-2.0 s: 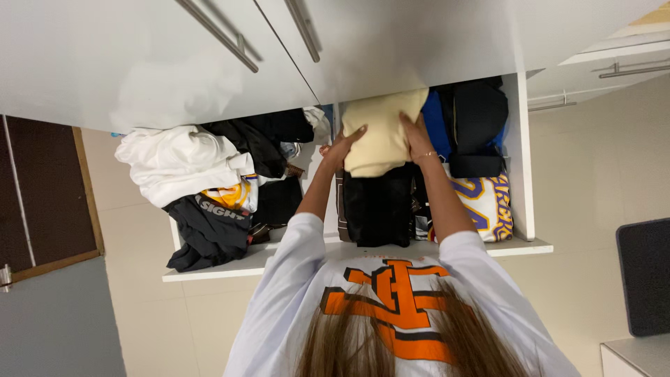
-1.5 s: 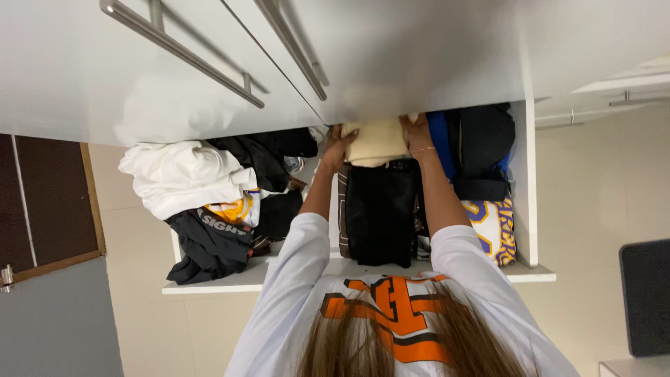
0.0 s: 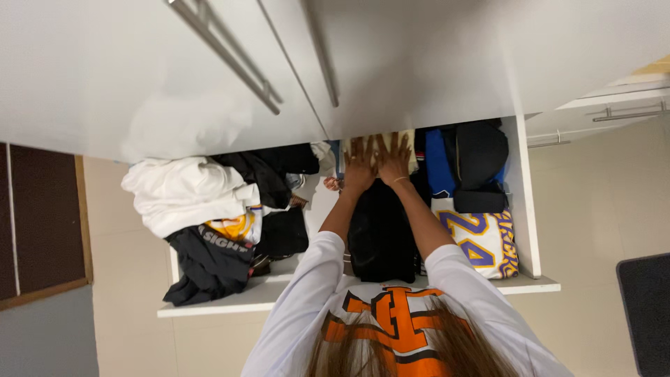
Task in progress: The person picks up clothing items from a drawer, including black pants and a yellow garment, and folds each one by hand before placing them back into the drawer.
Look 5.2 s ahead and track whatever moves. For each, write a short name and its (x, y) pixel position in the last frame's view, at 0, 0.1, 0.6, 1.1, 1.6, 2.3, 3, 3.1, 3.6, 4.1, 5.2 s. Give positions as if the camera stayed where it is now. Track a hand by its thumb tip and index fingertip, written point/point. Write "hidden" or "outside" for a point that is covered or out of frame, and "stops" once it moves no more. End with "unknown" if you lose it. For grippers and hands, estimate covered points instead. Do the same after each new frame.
folded pale yellow garment: (379, 151) (379, 150) (380, 146) (342, 154) stops
black satin button-up shirt: (262, 176) (262, 176) (262, 176) (262, 176) (262, 176) (248, 150) (231, 171) (234, 175) (300, 223) (294, 214) (275, 224)
crumpled white garment: (186, 193) (186, 193) (186, 193) (186, 193) (162, 193) (191, 184) (210, 185) (214, 191) (204, 190) (197, 186) (197, 186)
left hand: (380, 158)/(371, 134) (379, 159)/(366, 135) (380, 164)/(368, 131) (319, 205)/(312, 189) (200, 220)/(191, 207) (179, 241)/(176, 231) (226, 215)/(226, 204) (232, 214)/(231, 203) (218, 207)/(223, 199) (267, 217)/(268, 206) (244, 238)/(226, 177)
right hand: (378, 153)/(381, 133) (377, 152)/(380, 133) (373, 153)/(378, 134) (348, 177)/(350, 159) (251, 218)/(247, 203) (254, 179)/(263, 166) (260, 164)/(246, 144) (274, 174)/(276, 148) (405, 312)/(395, 263) (278, 207)/(276, 197) (275, 211)/(277, 199)

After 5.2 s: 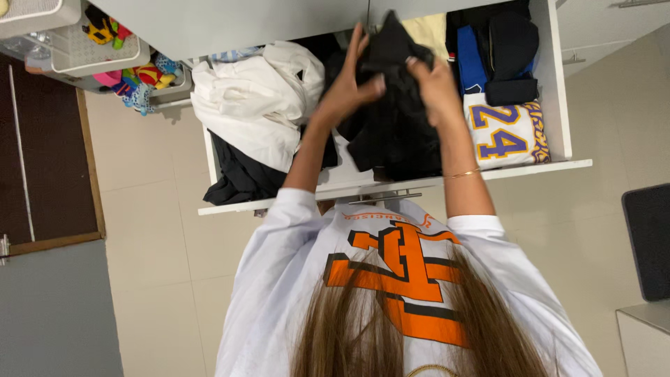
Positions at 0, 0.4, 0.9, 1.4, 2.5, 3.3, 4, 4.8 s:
black satin button-up shirt: (389, 94) (435, 74) (513, 79) (467, 42) (465, 106) (476, 100) (471, 88) (459, 100)
left hand: (381, 88)/(353, 34) (381, 143)/(359, 121) (396, 91)/(414, 117) outside (385, 172)/(383, 174) (369, 171)/(375, 151) (381, 131)/(373, 132) (363, 156)/(353, 153)
right hand: (409, 62)/(406, 57) (498, 9)/outside (658, 26)/outside outside (591, 157)/(601, 158) (595, 154)/(600, 145) (553, 112)/(560, 109) (549, 127)/(567, 122)

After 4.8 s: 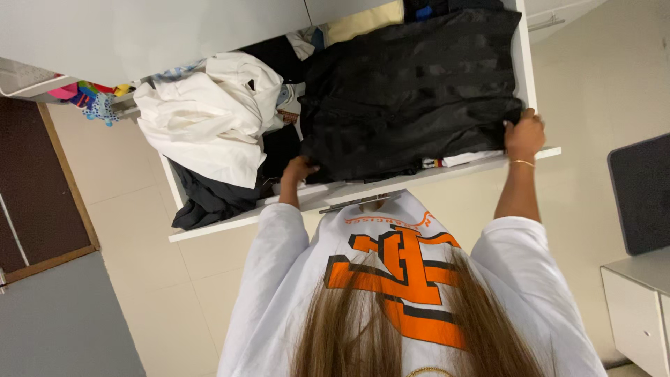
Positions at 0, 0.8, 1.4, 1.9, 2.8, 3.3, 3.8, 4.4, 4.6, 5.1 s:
black satin button-up shirt: (410, 96) (407, 95) (406, 98) (410, 99) (432, 88) (439, 86) (445, 92) (439, 89) (439, 94) (429, 89)
left hand: (320, 162)/(312, 158) (349, 145)/(342, 127) (329, 131)/(314, 106) (314, 166)/(305, 161) (396, 116)/(390, 99) (344, 102)/(336, 105) (329, 106)/(344, 110) (337, 114)/(337, 110) (344, 71)/(335, 63) (339, 43)/(330, 36)
right hand: (504, 116)/(522, 109) (399, 132)/(392, 120) (376, 144)/(382, 126) (388, 136)/(393, 125) (514, 84)/(514, 80) (395, 104)/(396, 98) (383, 99)/(382, 111) (401, 108)/(398, 107) (452, 49)/(454, 37) (481, 26)/(487, 15)

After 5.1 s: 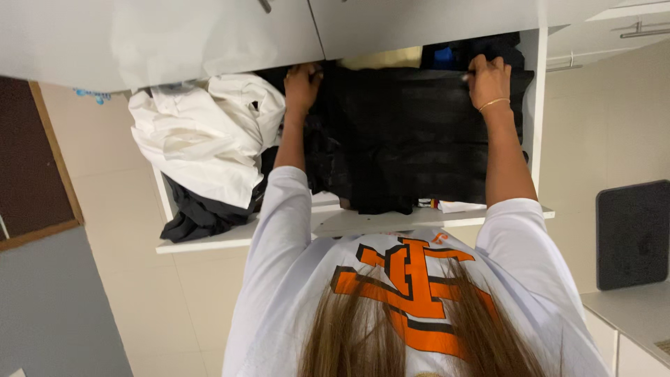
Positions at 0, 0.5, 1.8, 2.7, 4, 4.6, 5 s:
black satin button-up shirt: (408, 134) (406, 132) (424, 141) (420, 150) (412, 137) (406, 138) (409, 133)
left hand: (323, 77)/(314, 69) (296, 81)/(292, 82) (314, 111)/(314, 109) (344, 106)/(329, 101) (326, 62)/(312, 64) (295, 63)/(298, 60) (303, 95)/(293, 97)
right hand: (466, 79)/(472, 70) (487, 80)/(490, 70) (349, 114)/(353, 102) (395, 100)/(395, 96) (471, 77)/(472, 71) (528, 79)/(529, 74) (494, 100)/(503, 86)

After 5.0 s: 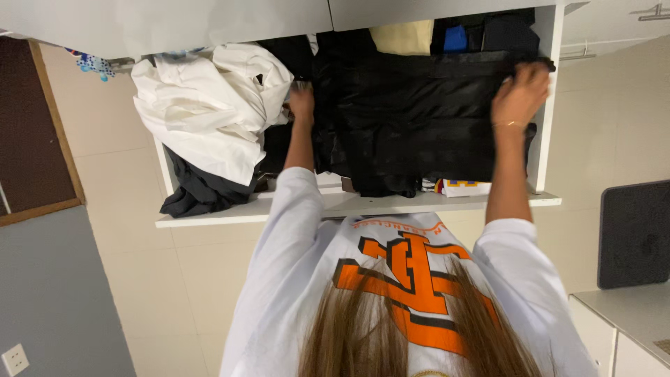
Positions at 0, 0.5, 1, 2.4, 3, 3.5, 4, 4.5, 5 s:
black satin button-up shirt: (417, 117) (424, 122) (417, 125) (417, 136) (414, 147) (410, 150) (402, 145) (409, 149) (401, 146)
left hand: (311, 74)/(300, 76) (307, 121)/(313, 113) (289, 114)/(298, 110) (295, 98)/(299, 85) (298, 169)/(304, 164) (300, 169)/(302, 165) (300, 174)/(295, 157) (303, 147)/(303, 142) (303, 138)/(297, 131)
right hand: (507, 85)/(518, 71) (439, 120)/(441, 110) (359, 158)/(356, 140) (556, 82)/(568, 85) (521, 141)/(531, 144) (395, 156)/(395, 153) (343, 167)/(341, 163) (342, 133)/(353, 133) (352, 129)/(359, 120)

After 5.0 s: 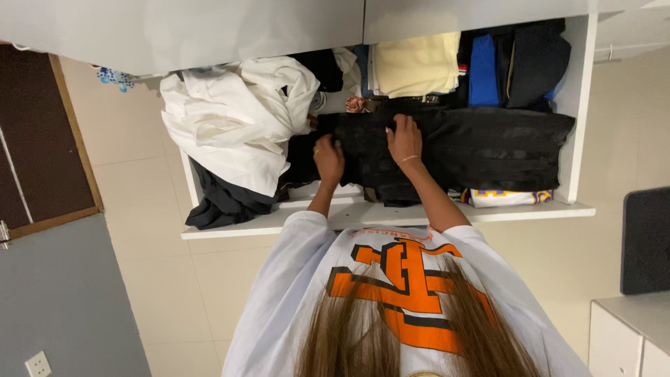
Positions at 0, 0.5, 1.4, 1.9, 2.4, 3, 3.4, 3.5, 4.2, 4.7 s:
black satin button-up shirt: (440, 149) (450, 144) (461, 146) (463, 142) (447, 135) (439, 141) (471, 146) (482, 148) (471, 147) (450, 146)
left hand: (340, 142)/(333, 135) (381, 154)/(375, 132) (404, 158)/(394, 136) (462, 149)/(451, 125) (510, 110)/(512, 117) (533, 122)/(518, 120) (595, 139)/(581, 127) (603, 144)/(585, 137) (429, 137)/(422, 133) (401, 131)/(391, 129)
right hand: (389, 132)/(396, 123) (528, 150)/(535, 146) (550, 146)/(570, 149) (533, 148)/(561, 147) (505, 147)/(518, 126) (471, 180)/(464, 175) (548, 140)/(537, 125) (565, 144)/(552, 130) (440, 188)/(435, 183) (436, 180)/(435, 174)

